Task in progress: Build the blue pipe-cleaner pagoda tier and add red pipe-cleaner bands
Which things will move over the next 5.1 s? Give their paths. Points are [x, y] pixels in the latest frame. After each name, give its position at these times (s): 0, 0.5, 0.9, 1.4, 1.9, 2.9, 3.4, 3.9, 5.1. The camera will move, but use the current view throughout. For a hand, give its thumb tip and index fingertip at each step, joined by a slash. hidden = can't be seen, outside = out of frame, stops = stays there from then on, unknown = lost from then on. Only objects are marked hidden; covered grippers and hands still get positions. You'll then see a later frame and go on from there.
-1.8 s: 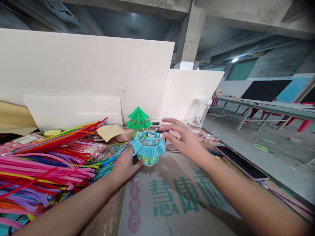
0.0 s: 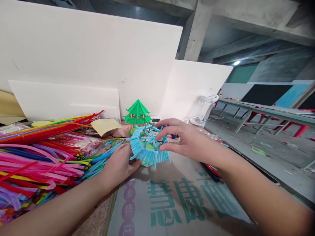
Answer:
right hand: [159, 147]/[157, 143] [159, 145]/[156, 146] [160, 143]/[156, 145] [157, 142]/[155, 146] [156, 143]/[154, 142] [161, 135]/[153, 131] [162, 135]/[156, 134] [161, 134]/[157, 133] [159, 144]/[155, 140]

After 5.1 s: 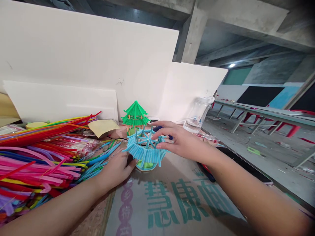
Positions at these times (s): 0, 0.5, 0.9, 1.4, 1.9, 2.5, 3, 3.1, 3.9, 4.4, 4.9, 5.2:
blue pipe-cleaner pagoda tier: [145, 149] [145, 147] [144, 146] [144, 145] [142, 142] [147, 148] [147, 148] stops
right hand: [156, 145]/[153, 141] [174, 136]/[167, 133] [179, 103]/[180, 112] [168, 137]/[167, 148] [159, 149]/[164, 163] [164, 150]/[167, 161] [164, 151]/[168, 162] [163, 151]/[168, 162] [163, 149]/[167, 160] [163, 149]/[168, 159] [163, 147]/[169, 162] [162, 147]/[165, 158]

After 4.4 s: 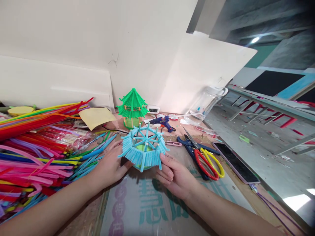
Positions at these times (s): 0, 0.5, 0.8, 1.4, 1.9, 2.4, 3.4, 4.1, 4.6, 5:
left hand: [132, 160]/[138, 152] [131, 161]/[137, 152] [131, 160]/[137, 152] [130, 160]/[137, 153] [131, 161]/[137, 154] [130, 158]/[137, 150] [147, 176]/[145, 162] [144, 154]/[141, 153] [145, 156]/[142, 155] [146, 155]/[143, 155]
right hand: [160, 154]/[164, 163] [160, 152]/[165, 166] [159, 153]/[161, 161] [158, 153]/[161, 161] [158, 152]/[161, 160] [164, 145]/[161, 160] [155, 148]/[151, 143] [146, 143]/[141, 138] [147, 145]/[144, 145] [146, 145]/[144, 142]

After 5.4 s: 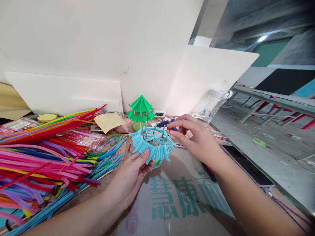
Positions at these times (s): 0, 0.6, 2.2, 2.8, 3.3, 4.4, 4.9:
blue pipe-cleaner pagoda tier: [153, 145] [155, 144] hidden [146, 150] [148, 151] [152, 152] [152, 153]
right hand: [170, 131]/[166, 128] [181, 125]/[176, 125] [181, 123]/[169, 115] [166, 135]/[156, 129] [163, 135]/[156, 133] [162, 135]/[160, 134] [158, 152]/[159, 154]

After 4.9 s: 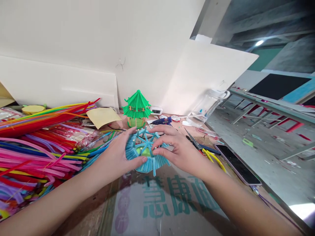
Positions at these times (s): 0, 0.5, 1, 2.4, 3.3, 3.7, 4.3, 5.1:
left hand: [144, 156]/[136, 129] [140, 152]/[137, 127] [139, 151]/[138, 127] [148, 162]/[146, 144] [144, 160]/[146, 145] [145, 158]/[146, 144] [151, 158]/[152, 141] [148, 158]/[145, 140]
right hand: [152, 150]/[153, 152] [164, 141]/[161, 130] [158, 147]/[155, 146] [160, 158]/[152, 162] [154, 159]/[153, 170] [152, 158]/[153, 165] [153, 158]/[155, 166] [155, 154]/[156, 164]

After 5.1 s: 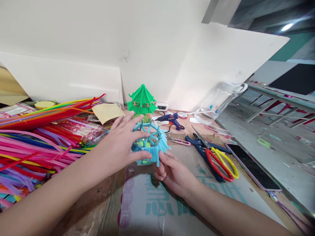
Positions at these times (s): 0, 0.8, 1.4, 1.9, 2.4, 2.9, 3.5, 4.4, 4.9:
blue pipe-cleaner pagoda tier: [150, 144] [149, 144] [144, 146] [144, 149] [157, 132] [165, 127] [158, 137] [156, 141] [155, 142]
left hand: [151, 155]/[149, 137] [151, 157]/[150, 137] [143, 142]/[142, 135] [143, 139]/[137, 149] [127, 123]/[133, 121] [143, 144]/[141, 150] [130, 123]/[136, 116] [152, 147]/[151, 132] [155, 151]/[159, 126]
right hand: [159, 151]/[160, 162] [158, 152]/[161, 165] [154, 161]/[158, 171] [154, 164]/[158, 173] [173, 146]/[176, 155] [181, 139]/[184, 149] [179, 142]/[182, 153] [170, 145]/[174, 156] [167, 145]/[171, 156]

